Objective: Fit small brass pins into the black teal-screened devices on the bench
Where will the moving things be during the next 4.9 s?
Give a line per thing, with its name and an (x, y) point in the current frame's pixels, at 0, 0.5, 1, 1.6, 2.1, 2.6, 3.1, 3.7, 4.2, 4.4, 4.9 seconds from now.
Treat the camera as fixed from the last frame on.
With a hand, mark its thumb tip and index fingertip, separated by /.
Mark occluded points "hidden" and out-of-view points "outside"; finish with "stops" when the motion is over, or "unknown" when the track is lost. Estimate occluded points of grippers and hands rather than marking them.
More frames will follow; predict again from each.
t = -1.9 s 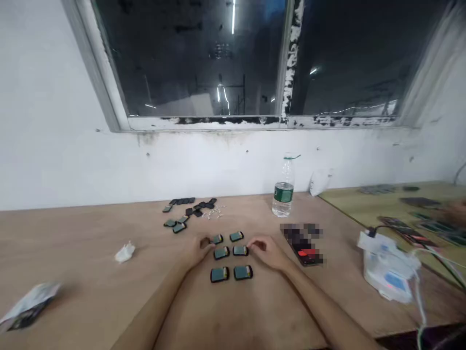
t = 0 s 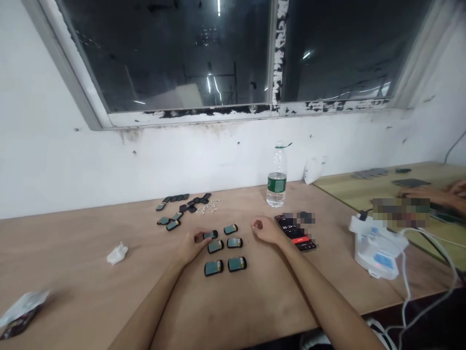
small brass cylinder: (234, 227) (235, 227) (237, 225) (241, 229) (239, 227) (240, 228) (250, 229) (250, 230) hidden hidden hidden
left hand: (211, 238)/(209, 235) (231, 229)/(231, 228) (230, 231)/(232, 229) (236, 235)/(236, 236) (235, 234)/(234, 235) (236, 234)/(235, 235) (233, 233)/(231, 235) (239, 243)/(237, 245) (235, 247)/(235, 244) stops
right hand: (256, 231)/(252, 229) (254, 223)/(252, 223) (246, 228)/(243, 227) (239, 235)/(240, 229) (238, 233)/(239, 229) (242, 225)/(243, 225) (249, 227)/(249, 229) (252, 227)/(247, 224) (253, 233)/(249, 231) (252, 234)/(249, 232) (255, 222)/(252, 209)

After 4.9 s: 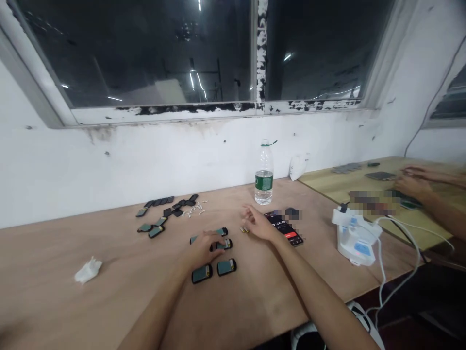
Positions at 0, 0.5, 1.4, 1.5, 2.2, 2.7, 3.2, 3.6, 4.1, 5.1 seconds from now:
black teal-screened device: hidden hidden hidden hidden hidden (204, 250) (203, 249) (204, 249) (203, 249) (211, 239)
small brass cylinder: (228, 243) (227, 236) (229, 236) (233, 227) (240, 228) (241, 232) hidden hidden hidden hidden
small brass cylinder: hidden hidden hidden hidden hidden (208, 247) (208, 247) (208, 247) (208, 246) (217, 236)
left hand: (224, 250)/(225, 246) (223, 243)/(225, 241) (224, 243)/(226, 240) (224, 243)/(226, 241) (224, 246)/(225, 243) (205, 242)/(203, 248) (203, 247)/(201, 253) (205, 255)/(206, 250) (204, 257)/(206, 251) (212, 242)/(213, 239)
right hand: (243, 220)/(240, 208) (233, 237)/(228, 234) (230, 234)/(231, 234) (233, 226)/(234, 226) (241, 226)/(237, 222) (244, 236)/(235, 230) (240, 236)/(234, 235) (246, 230)/(239, 218) (245, 232)/(240, 226) (237, 227)/(233, 226)

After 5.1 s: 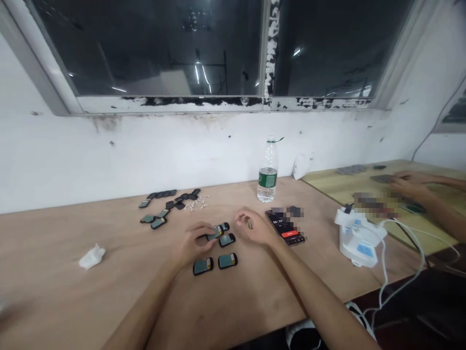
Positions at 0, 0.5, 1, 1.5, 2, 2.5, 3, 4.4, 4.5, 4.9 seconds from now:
black teal-screened device: (213, 233) (217, 237) (214, 235) (202, 246) (202, 245) hidden hidden (203, 245) stops
black teal-screened device: (227, 261) (227, 261) (227, 261) (227, 261) (227, 261) (228, 261) (221, 245) (228, 256) (231, 260) (231, 260)
small brass cylinder: (219, 230) (223, 235) (229, 225) (245, 224) (245, 224) (246, 225) hidden hidden hidden hidden
small brass cylinder: (232, 260) (232, 260) (232, 260) (232, 260) (232, 260) (234, 259) (227, 242) (243, 223) stops
left hand: (214, 236)/(215, 234) (215, 241)/(218, 237) (213, 238)/(215, 235) (201, 251)/(201, 249) (206, 247)/(202, 248) (224, 269)/(222, 260) (221, 249)/(223, 246) (227, 261)/(223, 260) (230, 265)/(225, 263) (234, 269)/(227, 264)
right hand: (239, 222)/(235, 221) (225, 241)/(223, 233) (230, 225)/(231, 224) (246, 216)/(245, 219) (249, 217)/(245, 225) (254, 213)/(248, 218) (237, 231)/(233, 235) (240, 219)/(241, 219) stops

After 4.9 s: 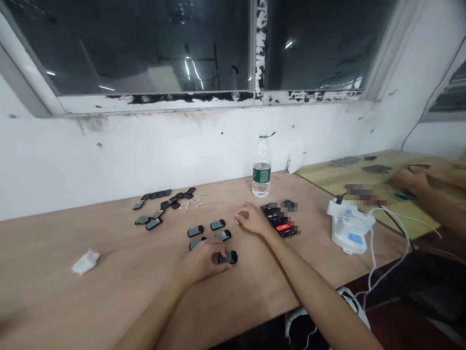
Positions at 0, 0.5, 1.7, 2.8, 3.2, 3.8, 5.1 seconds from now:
black teal-screened device: hidden hidden (199, 264) (210, 240) (207, 242) (201, 261) (200, 264)
small brass cylinder: (237, 219) hidden hidden (247, 222) (247, 222) hidden hidden
small brass cylinder: hidden hidden (205, 262) (216, 236) (219, 237) (240, 220) hidden
left hand: (230, 266)/(222, 262) (226, 262)/(226, 251) (199, 272)/(199, 265) (208, 242)/(212, 239) (208, 243)/(211, 241) (197, 266)/(197, 261) (198, 247)/(200, 247)
right hand: (237, 217)/(235, 219) (236, 221)/(233, 222) (252, 210)/(243, 214) (219, 243)/(218, 234) (218, 241)/(219, 237) (241, 218)/(240, 220) (247, 210)/(245, 220)

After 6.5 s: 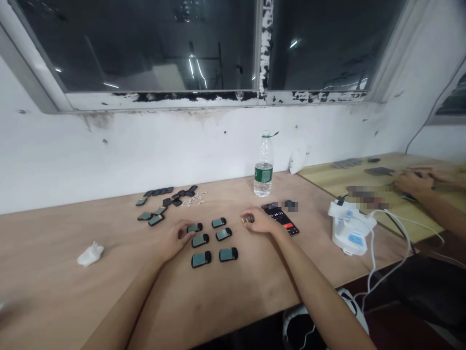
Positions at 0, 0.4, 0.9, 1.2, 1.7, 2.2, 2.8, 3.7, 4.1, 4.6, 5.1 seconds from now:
black teal-screened device: (194, 227) (194, 227) (194, 227) (194, 227) (194, 227) (194, 227) (194, 226) (207, 234) (209, 231) (194, 228) (196, 230)
small brass cylinder: hidden hidden hidden hidden hidden hidden (236, 216) (216, 229) (215, 229) (199, 226) (200, 228)
left hand: (194, 230)/(194, 225) (195, 230)/(194, 225) (186, 222)/(180, 227) (181, 218)/(176, 228) (180, 218)/(165, 230) (185, 220)/(174, 231) (195, 229)/(190, 230) (210, 239)/(208, 238) (210, 238)/(208, 236) (196, 228)/(190, 231) (198, 222)/(196, 219)
right hand: (246, 224)/(240, 218) (246, 225)/(240, 218) (245, 224)/(241, 220) (245, 224)/(241, 220) (245, 224)/(241, 220) (242, 224)/(239, 219) (235, 220)/(235, 213) (216, 233)/(214, 230) (215, 237)/(212, 231) (250, 213)/(244, 213) (240, 224)/(239, 219)

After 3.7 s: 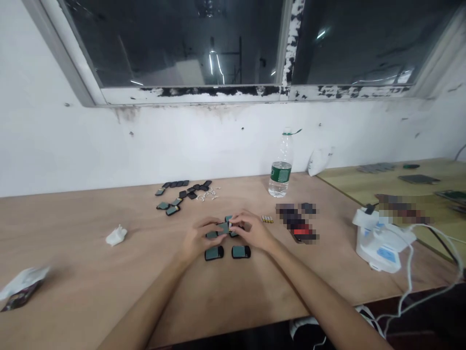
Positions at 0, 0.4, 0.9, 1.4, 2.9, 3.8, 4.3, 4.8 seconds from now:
black teal-screened device: (222, 228) (224, 226) (208, 221) (210, 223) hidden hidden (209, 223) (209, 223)
small brass cylinder: hidden hidden hidden hidden hidden hidden (253, 221) (241, 228)
small brass cylinder: hidden hidden hidden (254, 219) (242, 220) (236, 218) stops
small brass cylinder: (230, 225) (230, 224) (212, 219) (214, 221) hidden hidden hidden hidden
left hand: (223, 233)/(222, 232) (223, 232)/(222, 230) (210, 222)/(204, 224) (212, 216)/(210, 212) unknown
right hand: (230, 228)/(228, 225) (229, 232)/(226, 226) (264, 211)/(258, 212) (253, 222)/(253, 217) (240, 227)/(240, 219) (265, 219)/(261, 217) (253, 225)/(251, 221) (241, 228)/(240, 228)

